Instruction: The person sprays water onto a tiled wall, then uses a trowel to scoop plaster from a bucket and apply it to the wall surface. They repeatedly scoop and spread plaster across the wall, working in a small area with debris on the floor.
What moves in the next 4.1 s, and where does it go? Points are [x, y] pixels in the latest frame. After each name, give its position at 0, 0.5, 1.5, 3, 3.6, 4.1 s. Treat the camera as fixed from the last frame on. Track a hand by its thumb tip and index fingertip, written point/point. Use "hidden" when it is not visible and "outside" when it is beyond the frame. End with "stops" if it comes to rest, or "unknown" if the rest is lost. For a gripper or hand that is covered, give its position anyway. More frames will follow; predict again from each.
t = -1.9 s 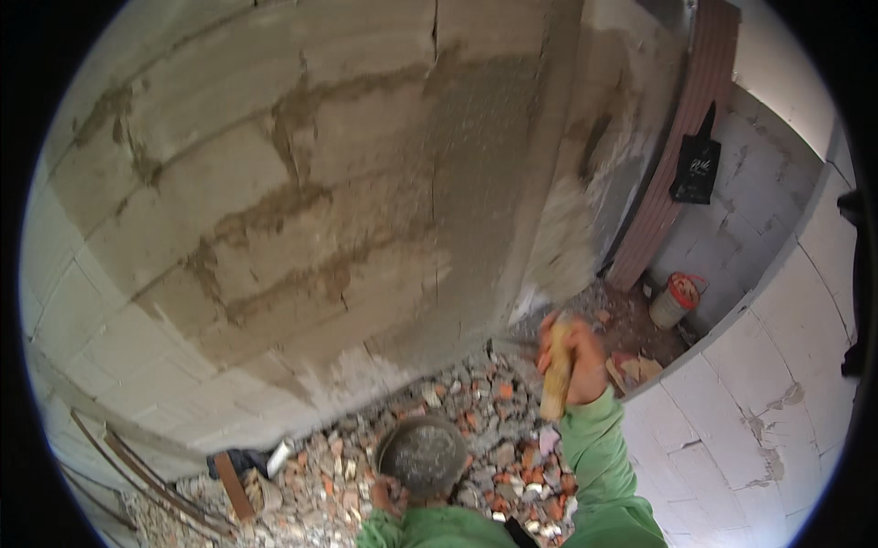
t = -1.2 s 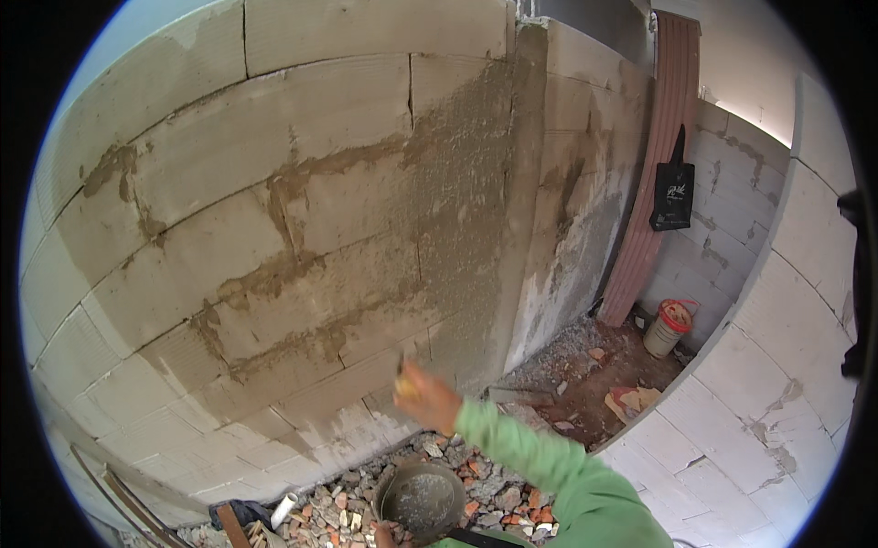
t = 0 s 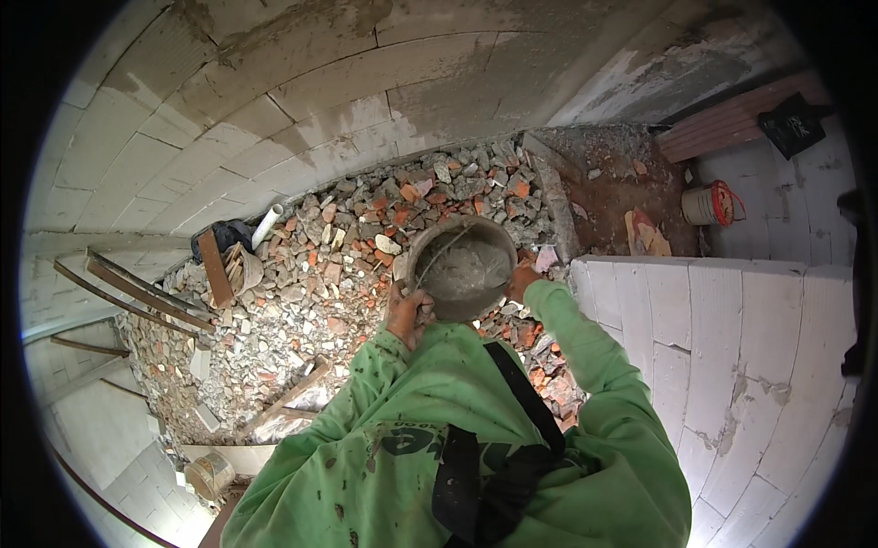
gray plaster bucket: [461, 267] [448, 251] [437, 210] [447, 256] [424, 240] [426, 243]
wooden-handled trowel: [487, 271] [476, 276] hidden [475, 278] hidden [436, 148]
left hand: [425, 296]/[411, 280] [409, 277]/[404, 279] [383, 235]/[384, 243] [407, 286]/[399, 293] [379, 264]/[377, 270] [388, 268]/[388, 274]
right hand: [507, 292]/[517, 287] [495, 306]/[503, 301] unknown

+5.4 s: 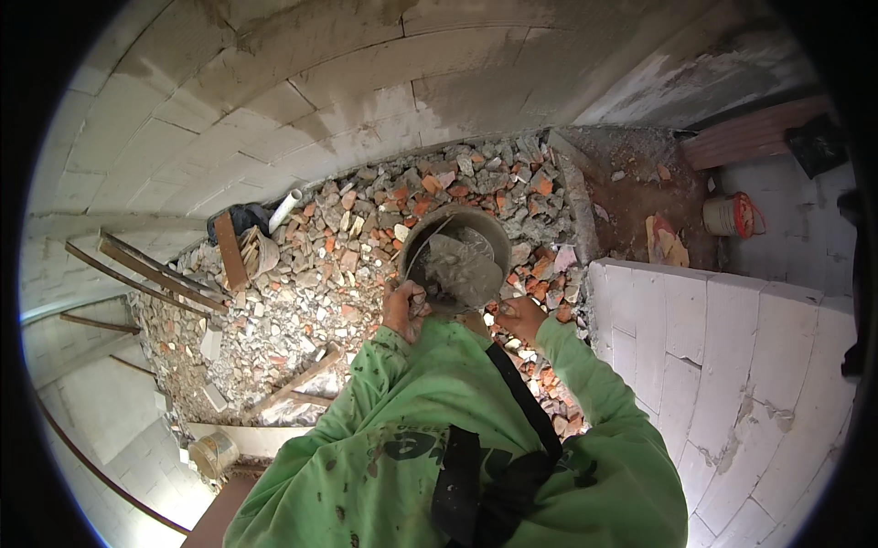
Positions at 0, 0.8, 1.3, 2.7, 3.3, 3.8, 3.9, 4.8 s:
gray plaster bucket: [456, 259] [436, 248] [432, 255] [392, 244] [310, 206] [318, 221] [325, 233] [312, 234]
wooden-handled trowel: [477, 285] [803, 147] [440, 237] [738, 126] hidden [363, 232] [355, 233] [343, 266]
left hand: [416, 286]/[408, 291] [393, 275]/[389, 283] [401, 282]/[397, 290] [363, 276]/[355, 278] [294, 197]/[287, 203] [289, 220]/[278, 228] [287, 232]/[275, 240] [276, 251]/[272, 249]
right hand: [497, 322]/[499, 319] [748, 35]/[752, 48] [450, 248]/[454, 231] [723, 174]/[704, 137] unknown

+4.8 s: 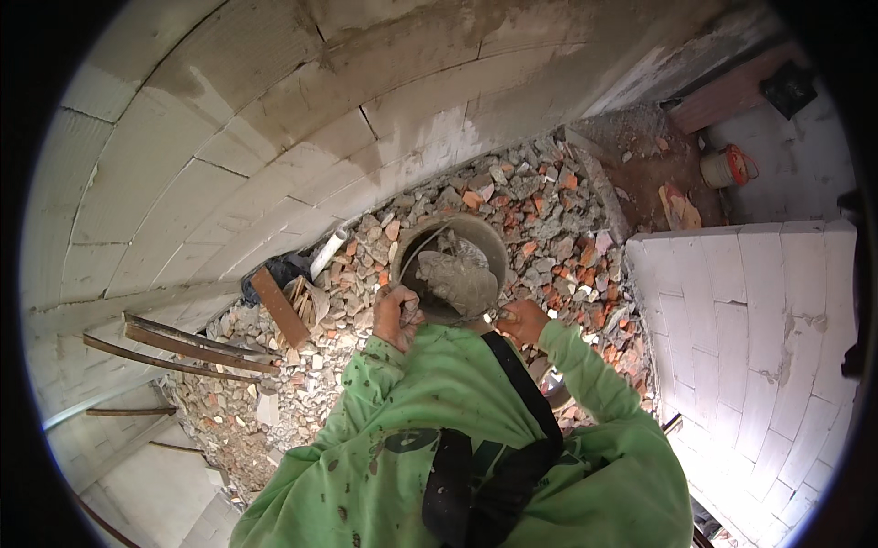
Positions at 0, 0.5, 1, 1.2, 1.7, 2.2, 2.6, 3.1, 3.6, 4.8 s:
gray plaster bucket: [450, 267] [437, 254] [432, 254] [441, 256] [471, 269] [449, 252] [435, 258] [431, 256] [463, 270] [427, 259]
wooden-handled trowel: [475, 293] [710, 152] [484, 65] [487, 220] [474, 294] [536, 231] [778, 151] [470, 162] [474, 288] [537, 13]
left hand: [411, 293]/[403, 292] [392, 278]/[383, 287] [388, 279]/[382, 291] [398, 284]/[391, 291] [425, 291]/[418, 284] [405, 277]/[395, 290] [390, 283]/[384, 293] [392, 285]/[387, 298] [425, 300]/[415, 290] [378, 292]/[372, 302]
right hand: [496, 327]/[503, 325] [685, 185]/[671, 168] [477, 88]/[503, 60] [503, 253]/[509, 234] [493, 321]/[496, 320] [552, 264]/[544, 272] [730, 91]/[741, 96] [462, 218]/[470, 185] [494, 305]/[507, 307] [501, 43]/[512, 43]

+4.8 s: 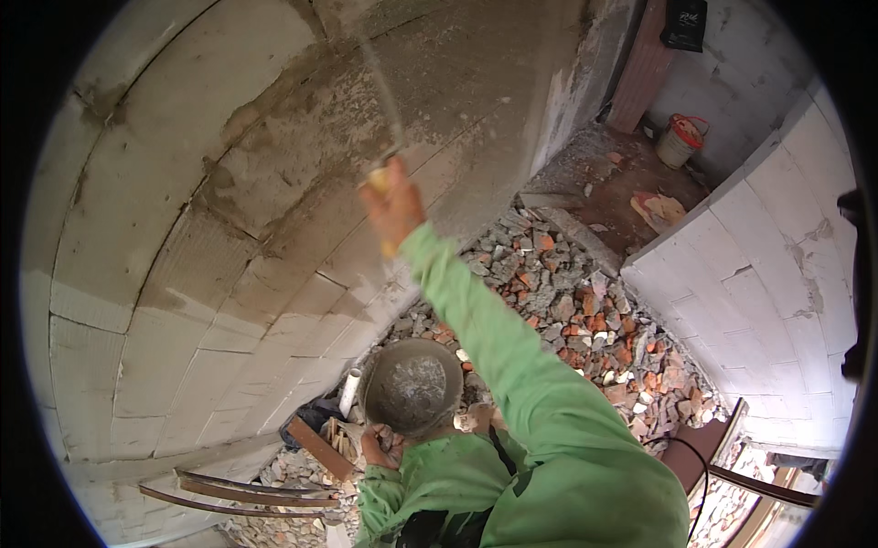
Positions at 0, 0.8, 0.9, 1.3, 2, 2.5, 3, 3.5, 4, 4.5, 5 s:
gray plaster bucket: [413, 386] [444, 390] [435, 388] [419, 381] [413, 388] [442, 386] [443, 395] [425, 389] [417, 373] [410, 374] [415, 381]
wooden-handled trowel: [394, 144] [468, 400] [469, 396] [526, 295] [386, 254] [458, 389] [476, 388] [465, 390] [511, 255] hidden [460, 394]
left hand: [381, 425]/[376, 434] [417, 424]/[408, 421] [410, 421]/[404, 424] [390, 414]/[388, 426] [383, 423]/[379, 434] [415, 421]/[408, 421] [426, 429]/[418, 422] [400, 422]/[395, 428] [389, 409]/[387, 419] [384, 396]/[387, 396] [385, 428]/[386, 422]
right hand: [376, 192]/[389, 184] [495, 412]/[504, 406] [496, 415]/[503, 408] [534, 323]/[527, 328] [395, 309]/[400, 290] [495, 389]/[498, 385] [504, 393]/[515, 384] [499, 403]/[507, 393] [527, 291]/[511, 295] outside [464, 408]/[470, 378]

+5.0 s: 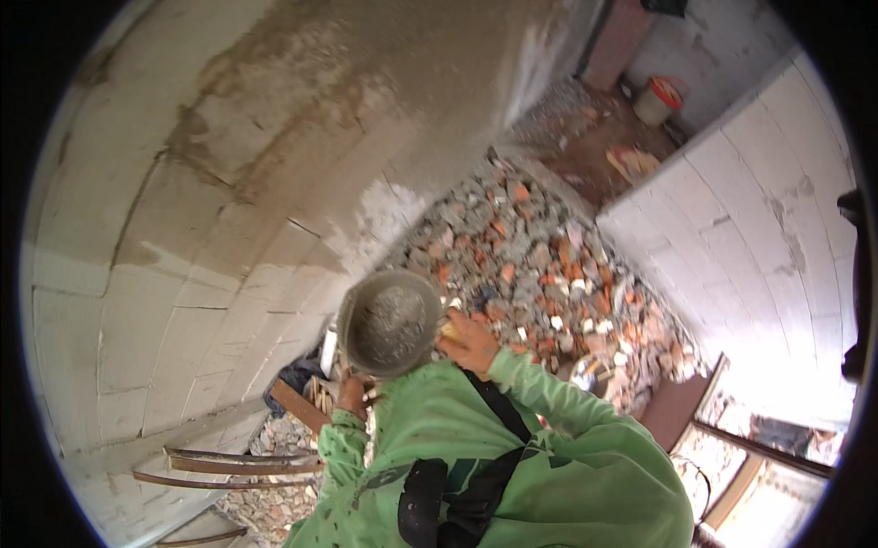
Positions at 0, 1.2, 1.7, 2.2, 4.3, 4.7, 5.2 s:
gray plaster bucket: [391, 323] [342, 313] [338, 328] [335, 341] [311, 370] [319, 358] [323, 355]
wooden-handled trowel: [435, 327] [387, 251] hidden [323, 280] [260, 247] [356, 345] [372, 370]
left hand: [363, 374]/[364, 368] [309, 346]/[305, 339] [303, 351]/[300, 348] [309, 383]/[306, 376] [279, 398]/[280, 391] [286, 379]/[284, 362] [283, 380]/[284, 354]
right hand: [439, 342]/[444, 311] [413, 272]/[406, 288] unknown

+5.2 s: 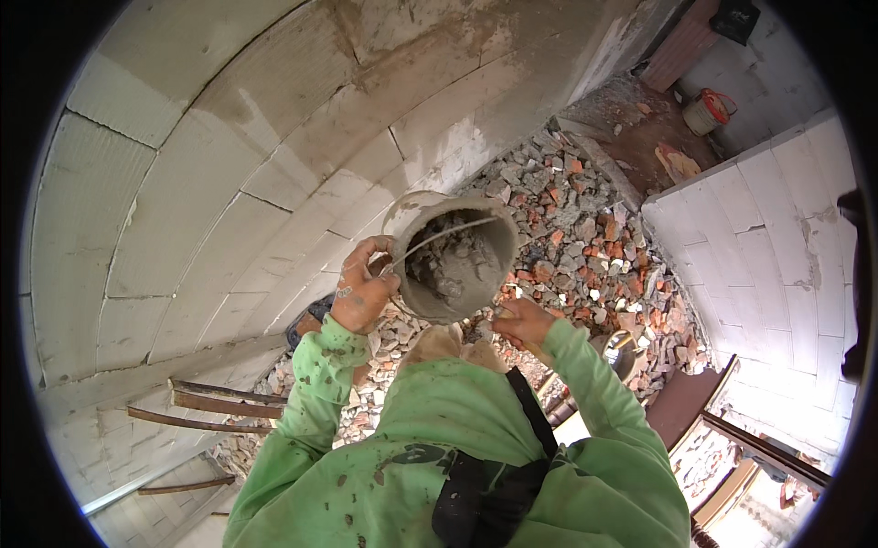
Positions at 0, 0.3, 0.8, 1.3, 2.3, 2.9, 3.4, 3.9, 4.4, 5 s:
gray plaster bucket: [453, 256] [448, 250] [386, 292] [374, 294] [417, 259] [355, 301] [403, 256] [432, 221] [386, 267] [415, 229]
wooden-handled trowel: [475, 290] [496, 277] [685, 201] [403, 149] [495, 251] [463, 79] [477, 247] [467, 256] [612, 205] [504, 86]
left hand: [394, 282]/[399, 252] [399, 275]/[399, 262] [344, 318]/[341, 312] [332, 315]/[331, 303] [366, 281]/[368, 279] [315, 325]/[312, 319] [359, 277]/[357, 263] [373, 238]/[378, 226] [338, 287]/[337, 279] [366, 256]/[367, 249]
right hand: [493, 327]/[500, 332] [508, 319]/[512, 326] [632, 183]/[635, 180] [392, 213]/[402, 182] [510, 277]/[509, 290] [444, 90]/[458, 84] [493, 274]/[506, 270] [482, 297]/[486, 306] [572, 203]/[571, 203] [519, 144]/[520, 128]

